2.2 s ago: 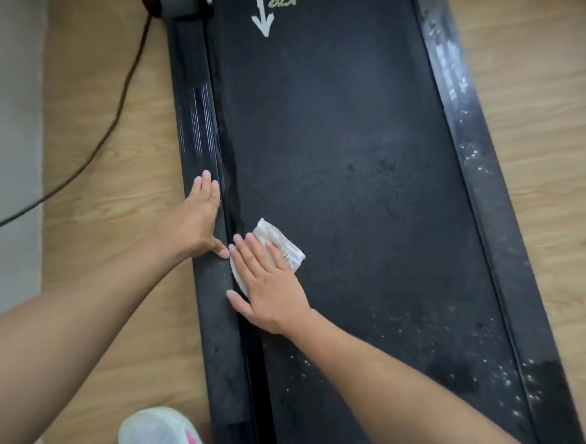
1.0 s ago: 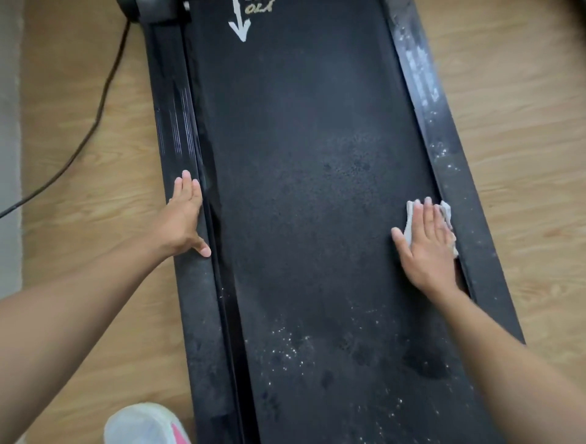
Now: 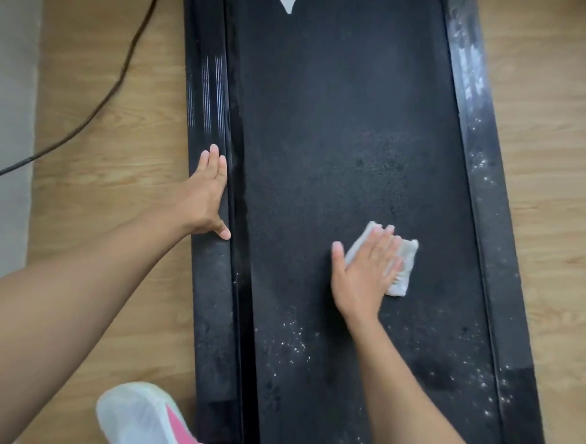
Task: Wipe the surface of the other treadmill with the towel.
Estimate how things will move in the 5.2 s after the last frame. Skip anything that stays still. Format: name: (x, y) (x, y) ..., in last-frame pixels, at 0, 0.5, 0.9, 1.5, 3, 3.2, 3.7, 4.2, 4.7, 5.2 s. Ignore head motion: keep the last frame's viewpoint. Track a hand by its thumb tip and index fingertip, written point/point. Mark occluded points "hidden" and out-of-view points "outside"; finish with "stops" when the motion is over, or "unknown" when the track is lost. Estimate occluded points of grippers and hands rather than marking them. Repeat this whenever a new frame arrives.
small white towel: (382, 259) (361, 241) (362, 245) (362, 249) (328, 249) (333, 232) (354, 197) (343, 237) (391, 232) (389, 212)
left hand: (232, 240)/(217, 154) (231, 240)/(218, 153) (230, 240)/(219, 151) (299, 223)/(310, 213) (331, 203)/(333, 222) (339, 179)/(345, 203) (318, 129)/(333, 166) (285, 158)/(288, 170) (321, 174)/(365, 216) (322, 172)/(331, 167)
right hand: (342, 245)/(385, 232) (331, 257)/(334, 224) (390, 236)/(369, 200) (369, 253)/(383, 256) (341, 257)/(343, 265) (337, 278)/(343, 263) (434, 248)/(433, 234) (398, 225)/(375, 216) (459, 206)/(421, 192) (486, 210)/(451, 199)

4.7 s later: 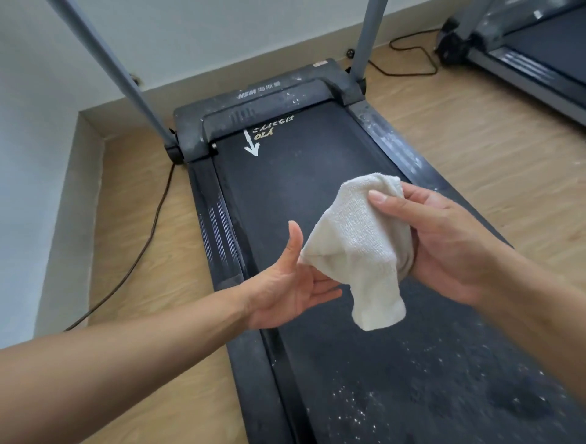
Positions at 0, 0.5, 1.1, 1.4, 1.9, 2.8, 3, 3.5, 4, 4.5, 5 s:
small white towel: (363, 245) (364, 239) (360, 263) (348, 262) (337, 240) (346, 257) (344, 265) (333, 262) (340, 264) (307, 310) (297, 326)
left hand: (297, 224)/(348, 249) (302, 228)/(309, 224) (291, 244)/(296, 262) (281, 222)/(287, 240) (269, 200)/(273, 221) (305, 248)/(297, 225) (326, 266)/(318, 226) (349, 261)/(338, 227) (332, 263)/(342, 231) (285, 331)/(271, 301) (249, 378)/(234, 301)
right hand: (372, 199)/(350, 202) (418, 206)/(397, 211) (409, 222)/(391, 229) (408, 225)/(393, 240) (421, 220)/(411, 222) (399, 243)/(398, 225) (379, 243)/(376, 227) (354, 248)/(327, 243) (360, 258)/(341, 276) (324, 296)/(324, 288) (342, 344)/(310, 320)

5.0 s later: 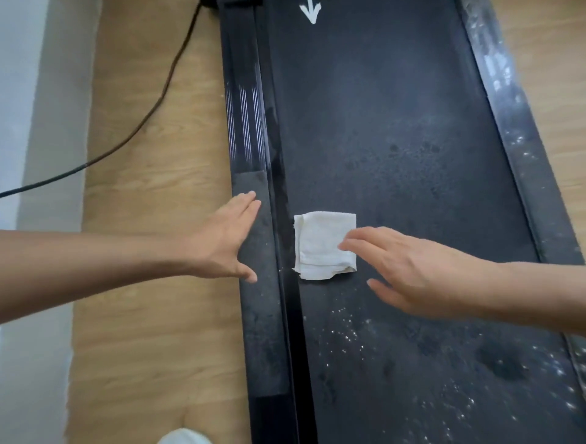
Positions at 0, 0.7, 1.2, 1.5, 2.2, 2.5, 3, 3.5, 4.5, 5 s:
small white towel: (325, 244) (324, 347) (324, 317) (336, 406) (336, 283) (367, 407) (401, 418) (389, 251) (443, 334) (494, 426)
left hand: (258, 278)/(254, 197) (261, 295)/(250, 209) (273, 246)/(295, 210) (291, 270)/(312, 231) (293, 278)/(294, 238) (311, 371)/(300, 310) (324, 414)/(322, 341) (338, 368)/(309, 303) (336, 371)/(312, 304) (337, 374)/(316, 302)
right hand: (370, 276)/(341, 242) (305, 360)/(312, 320) (306, 328)/(320, 291) (313, 412)/(329, 368) (311, 288)/(325, 252) (340, 411)/(343, 365) (367, 417)/(380, 372) (361, 257)/(373, 223) (410, 336)/(418, 295) (458, 426)/(469, 380)

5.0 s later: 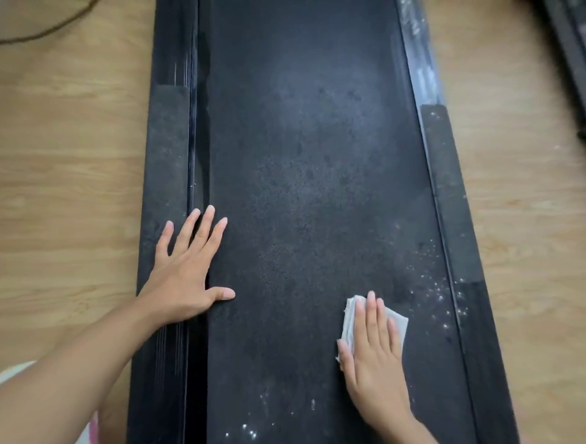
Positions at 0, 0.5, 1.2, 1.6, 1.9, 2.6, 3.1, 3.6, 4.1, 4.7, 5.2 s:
small white towel: (374, 330) (403, 211) (421, 244) (401, 177) (402, 239) (411, 330) (409, 113) (386, 153) (324, 122) (407, 138) (249, 153)
right hand: (346, 337)/(362, 298) (374, 214)/(390, 186) (397, 251)/(413, 219) (365, 177)/(390, 150) (367, 245)/(392, 209) (395, 318)/(411, 306) (419, 141)/(416, 133) (344, 153)/(366, 126) (271, 103)/(314, 90) (374, 122)/(404, 115) (219, 169)/(222, 137)

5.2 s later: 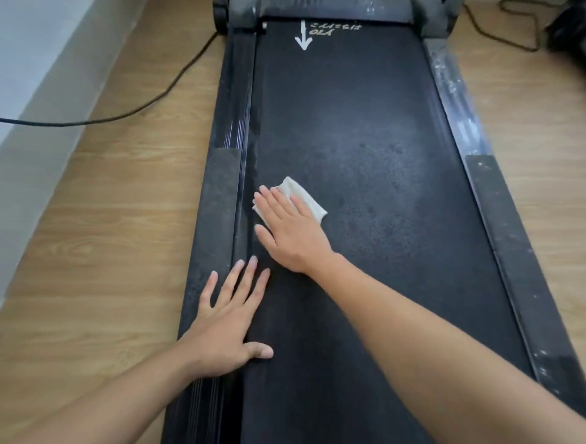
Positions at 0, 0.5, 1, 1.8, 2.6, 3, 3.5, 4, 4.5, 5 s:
small white towel: (290, 206) (412, 217) (451, 243) (451, 263) (428, 284) (331, 312) (501, 325) (305, 342) (505, 335) (272, 378)
left hand: (275, 346)/(265, 265) (274, 347)/(263, 267) (202, 367)/(215, 254) (204, 365)/(220, 256) (199, 364)/(220, 254) (199, 367)/(218, 255) (204, 369)/(218, 255) (201, 372)/(217, 257) (206, 372)/(216, 257) (194, 373)/(216, 258)
right hand: (262, 221)/(265, 191) (354, 197)/(399, 187) (414, 238)/(430, 215) (409, 265)/(421, 238) (381, 290)/(396, 255) (274, 316)/(310, 275) (457, 313)/(480, 287) (268, 378)/(277, 326) (452, 331)/(479, 295) (230, 399)/(247, 345)

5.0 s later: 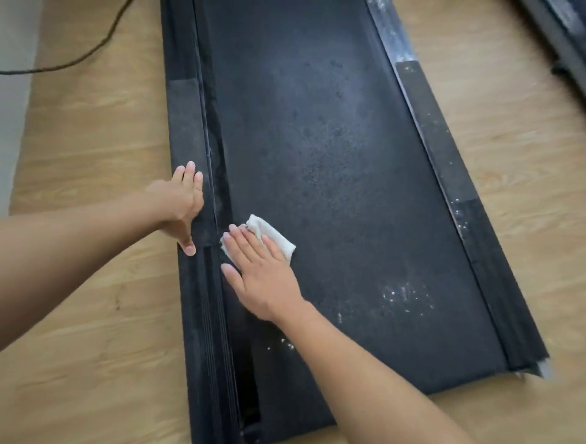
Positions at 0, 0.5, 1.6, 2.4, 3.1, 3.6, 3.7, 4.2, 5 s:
small white towel: (258, 245) (369, 228) (296, 251) (347, 303) (369, 273) (377, 256) (382, 250) (327, 289) (312, 281)
left hand: (196, 256)/(194, 167) (193, 253)/(192, 168) (192, 252)/(188, 168) (378, 305)/(338, 300) (324, 289)/(315, 246) (354, 277)/(353, 277) (356, 268)/(347, 275) (334, 249)/(336, 254) (290, 289)/(282, 281)
right hand: (229, 261)/(235, 228) (324, 216)/(360, 200) (293, 293)/(293, 271) (365, 290)/(350, 295) (409, 243)/(378, 246) (441, 221)/(408, 219) (443, 222)/(409, 221) (355, 268)/(326, 269) (341, 286)/(352, 285)

